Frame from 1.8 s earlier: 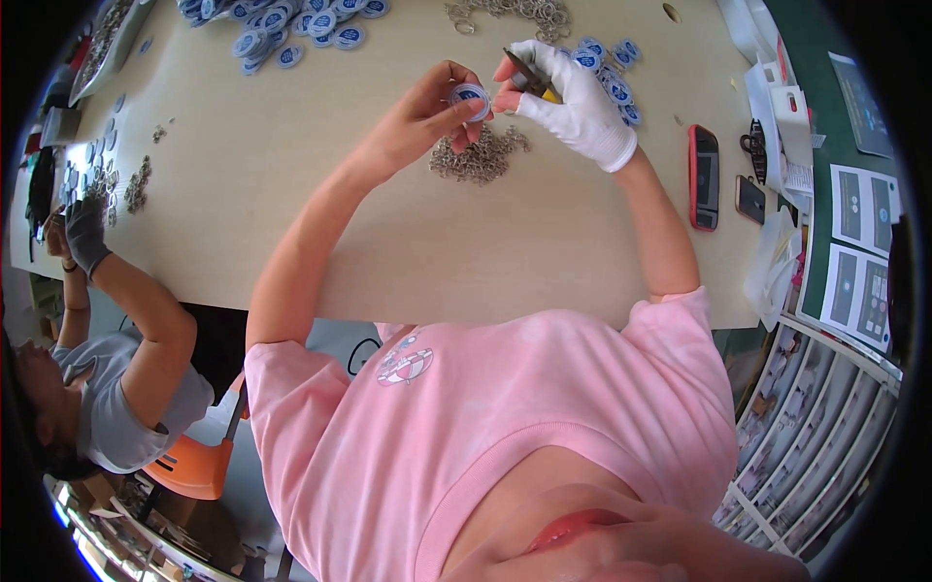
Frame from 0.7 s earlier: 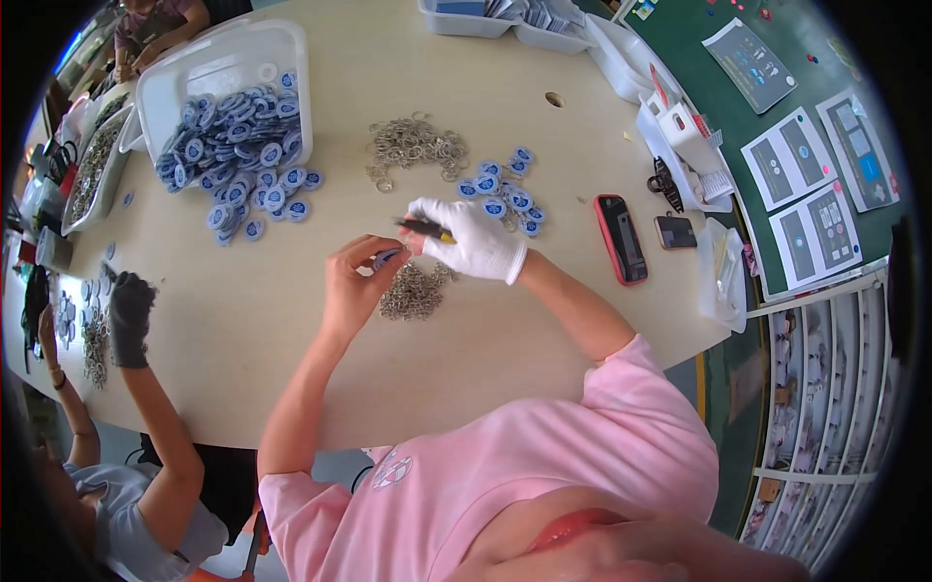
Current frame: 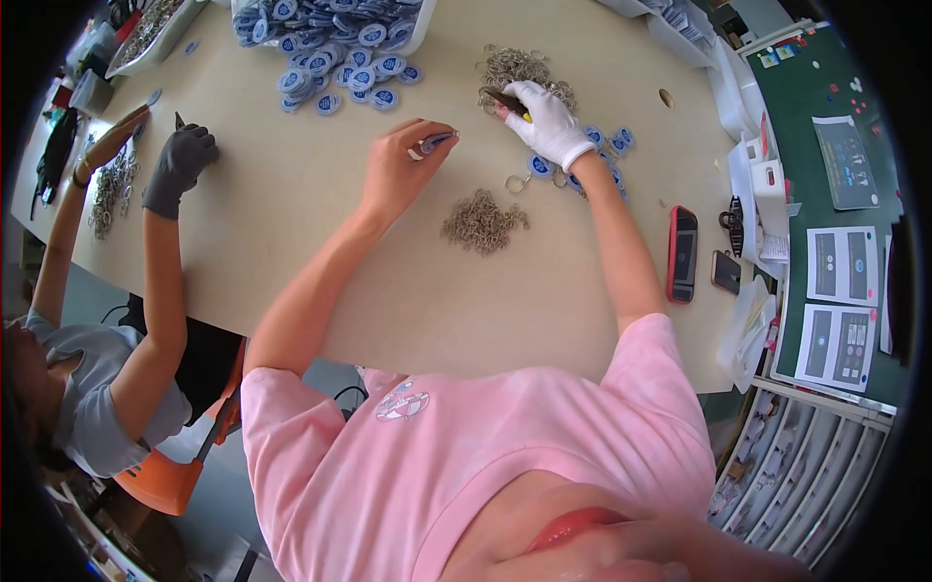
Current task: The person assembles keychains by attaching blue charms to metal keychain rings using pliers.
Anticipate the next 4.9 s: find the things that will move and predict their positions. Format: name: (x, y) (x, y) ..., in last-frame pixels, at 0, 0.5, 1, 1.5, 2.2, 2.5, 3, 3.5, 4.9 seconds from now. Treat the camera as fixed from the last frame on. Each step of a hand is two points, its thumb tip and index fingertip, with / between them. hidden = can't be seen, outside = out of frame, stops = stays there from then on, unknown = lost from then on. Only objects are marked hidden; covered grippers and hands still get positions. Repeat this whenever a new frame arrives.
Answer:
yellow-handled pliers: (511, 103) (525, 95) (516, 101) (524, 101) (562, 88) (543, 97) (534, 101) (539, 101) (545, 98)
round blue charm: (434, 141) (443, 140) (444, 147) (464, 154) (435, 151) (448, 156) (461, 155) (462, 149) (459, 147)
metal key ring with chain: hidden (508, 94) (493, 113) (496, 116) (528, 99) (512, 114) (499, 122) (505, 121) (509, 117)
metal key ring with chain: hidden (491, 94) (478, 117) (479, 127) (442, 113) hidden hidden hidden hidden
left hand: (451, 141)/(452, 132) (458, 140)/(459, 130) (461, 144)/(463, 136) (475, 149)/(478, 144) (452, 149)/(454, 142) (463, 153)/(468, 146) (480, 153)/(482, 146) (479, 151)/(480, 141) (478, 146)/(477, 137)
right hand: (499, 111)/(506, 93) (502, 102)/(508, 97) (500, 106)/(510, 106) (502, 109)/(509, 102) (544, 85)/(541, 93) (520, 101)/(522, 113) (511, 105)/(502, 111) (517, 103)/(506, 111) (522, 101)/(516, 109)

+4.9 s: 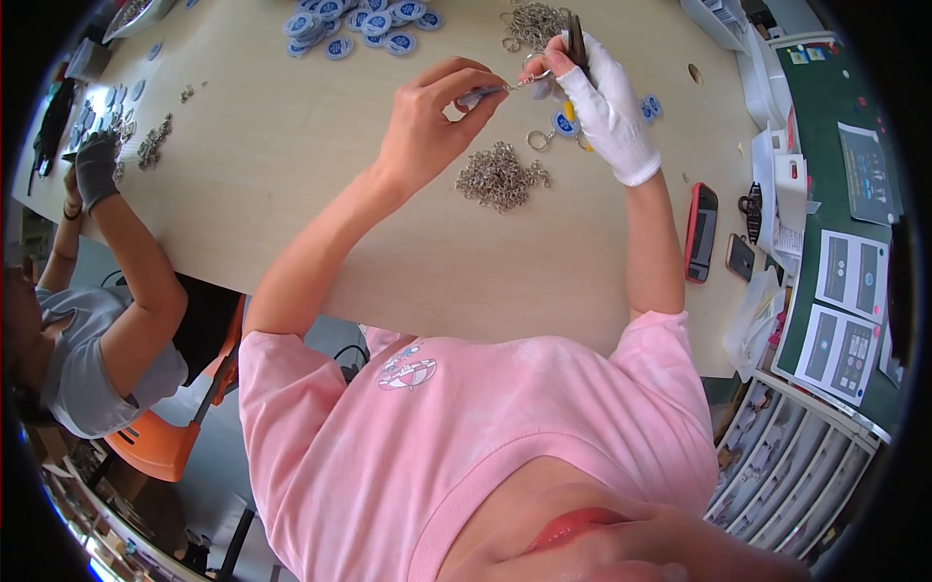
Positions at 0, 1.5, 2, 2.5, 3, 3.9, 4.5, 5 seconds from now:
yellow-handled pliers: (577, 51) (533, 145) (542, 125) (536, 142) (538, 152) (567, 162) (544, 157) (571, 123)
round blue charm: (479, 95) (498, 132) (481, 106) (472, 123) (475, 134) hidden hidden hidden
round blue charm: hidden hidden hidden hidden (433, 34) (404, 26) (446, 74) (503, 126)
metal key ring with chain: (536, 67) (522, 160) hidden hidden hidden hidden hidden hidden
left hand: (500, 95)/(500, 85) (516, 146)/(523, 134) (489, 105)/(498, 86) (486, 115)/(492, 99) (489, 123)/(496, 105) (386, 63)/(404, 36) (441, 64)/(448, 60) (506, 122)/(509, 113)
right hand: (553, 50)/(543, 59) (532, 174)/(516, 149) (534, 154)/(561, 115) (533, 168)/(561, 132) (536, 172)/(561, 142) (563, 173)/(569, 153) (541, 166)/(538, 144) (546, 140)/(541, 128)

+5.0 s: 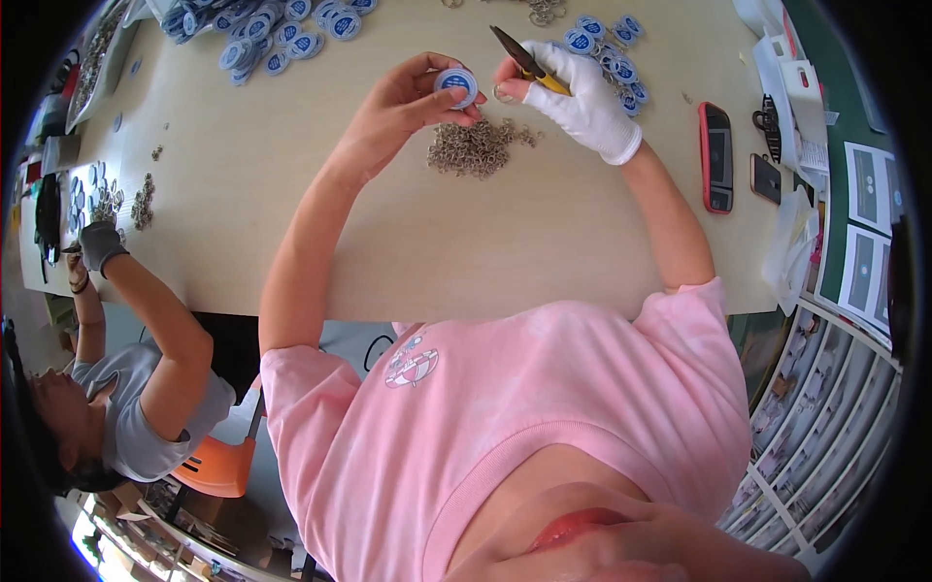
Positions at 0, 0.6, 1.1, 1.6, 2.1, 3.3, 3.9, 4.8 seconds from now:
yellow-handled pliers: (530, 65) (518, 48) (516, 64) (452, 43) outside outside outside (452, 62)
round blue charm: (456, 89) (475, 99) (466, 99) (317, 47) (380, 56) (433, 60) (432, 57) (386, 73)
metal key ring with chain: (420, 67) (420, 67) (420, 67) (420, 67) (447, 26) (454, 15) (458, 19) (395, 73)
left hand: (457, 84)/(462, 73) (482, 108)/(486, 96) (487, 104)/(481, 98) (344, 38)/(341, 33) (395, 48)/(395, 34) (437, 61)/(435, 52) (432, 60)/(430, 46) (397, 59)/(389, 34)
right hand: (506, 92)/(499, 79) (496, 82)/(500, 73) (488, 91)/(495, 80) (441, 63)/(447, 49) (455, 12)/(452, 24) outside/(462, 3) outside/(466, 9) (449, 82)/(466, 48)

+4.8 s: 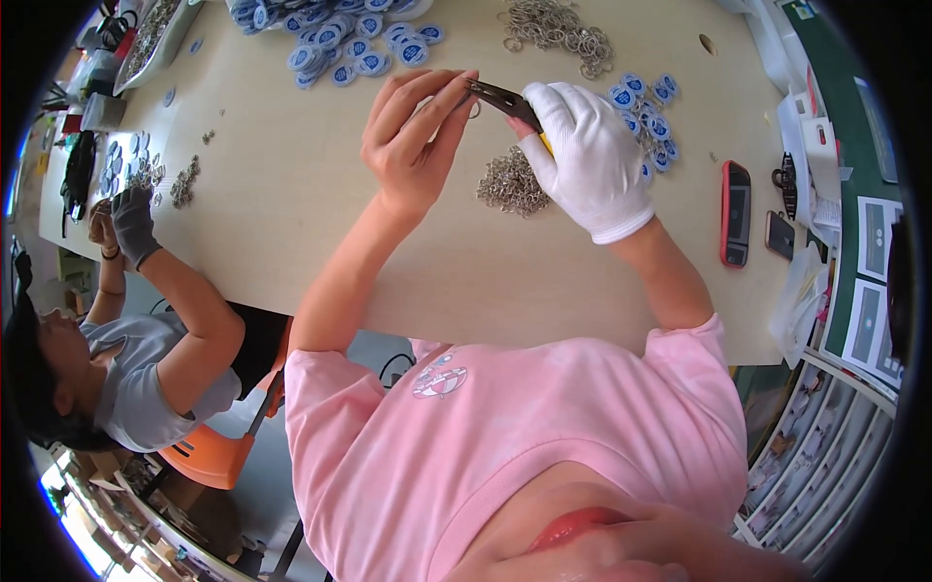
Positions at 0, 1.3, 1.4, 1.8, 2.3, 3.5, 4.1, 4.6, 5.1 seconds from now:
yellow-handled pliers: (518, 106) (662, 151) (656, 148) (596, 170) (604, 156) (572, 129) (557, 171) (511, 37) (538, 37)
round blue charm: (453, 105) (632, 171) stops
round blue charm: hidden (378, 60) (372, 58) (404, 65) (497, 123) (523, 155) (515, 168) (481, 113) (471, 108)
left hand: (471, 95)/(471, 72) (384, 68)/(371, 45) (378, 68)/(372, 43) (421, 64)/(423, 61) (511, 121)/(509, 121) (533, 153)/(537, 148) (532, 152)/(529, 162) (500, 117)/(500, 111) (490, 105)/(490, 94)
right hand: (513, 124)/(533, 95) (654, 154)/(661, 137) (649, 157)/(656, 137) (590, 183)/(593, 163) (585, 164)/(589, 151) (544, 141)/(547, 127) (559, 159)/(554, 146) (509, 45)/(522, 32) (531, 52)/(517, 63)

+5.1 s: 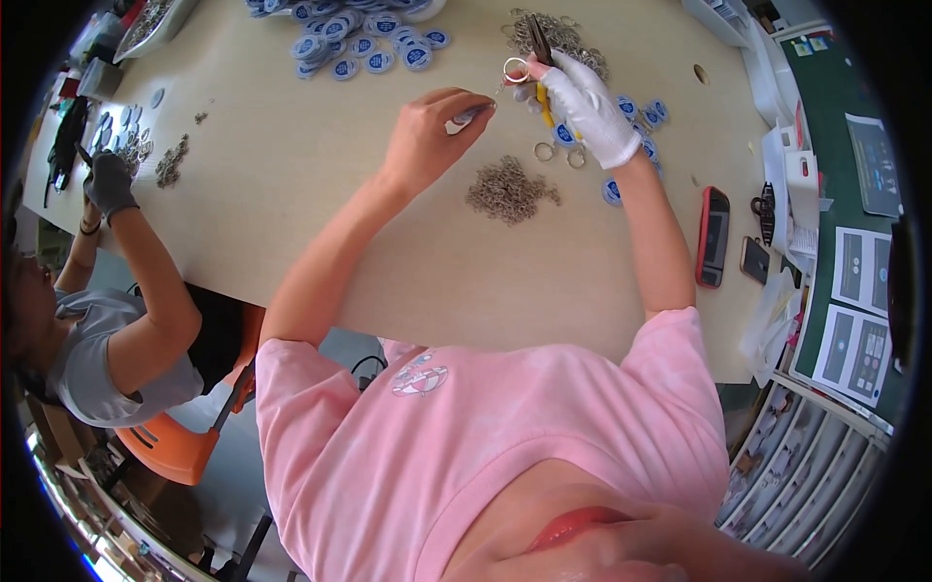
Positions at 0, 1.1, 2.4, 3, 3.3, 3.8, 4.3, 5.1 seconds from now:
yellow-handled pliers: (542, 51) (552, 69) (511, 114) (516, 114) (507, 114) (500, 109) (511, 113) (574, 176)
round blue charm: (467, 113) (457, 92) (456, 105) hidden hidden hidden (472, 107) hidden
round blue charm: hidden hidden hidden hidden hidden hidden (389, 55) (364, 48)
metal key ring with chain: (515, 70) (519, 84) (477, 114) (485, 113) (482, 113) (476, 114) (485, 116) hidden
left hand: (486, 113)/(488, 101) (472, 92)/(475, 77) (471, 102)/(474, 86) (472, 96)/(478, 78) (465, 93)/(470, 76) (467, 99)/(470, 83) (488, 116)/(492, 90) (372, 67)/(387, 43)
right hand: (534, 65)/(518, 75) (542, 81)/(530, 88) (518, 129)/(536, 117) (517, 132)/(538, 112) (504, 131)/(527, 116) (491, 128)/(521, 114) (515, 128)/(540, 127) (567, 187)/(568, 166)

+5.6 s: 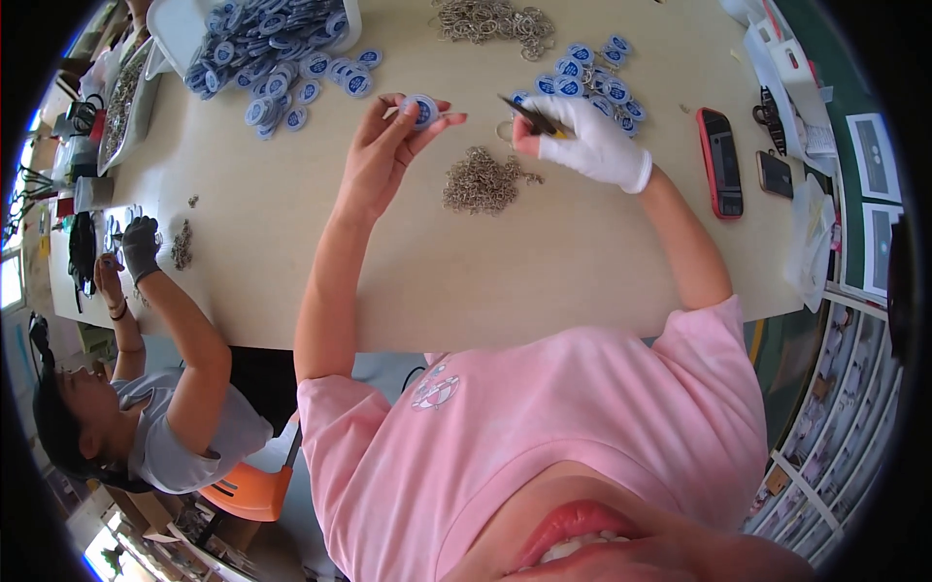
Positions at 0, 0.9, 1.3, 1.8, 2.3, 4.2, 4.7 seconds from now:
yellow-handled pliers: (537, 121) (505, 96) (506, 96) (507, 98) (522, 97) (475, 37) (466, 45)
round blue charm: (419, 111) (452, 119) (455, 123) (456, 121) (466, 132) (423, 114) (422, 110)
left hand: (406, 103)/(412, 103) (448, 117)/(444, 112) (449, 119)/(449, 112) (451, 117)/(447, 110) (485, 137)/(478, 118) (437, 112)/(434, 100) (434, 109)/(431, 97)
right hand: (522, 148)/(525, 142) (481, 115)/(490, 120) (487, 117)/(489, 119) (487, 118)/(491, 124) (505, 111)/(508, 119) (466, 49)/(464, 59) (455, 61)/(458, 72)

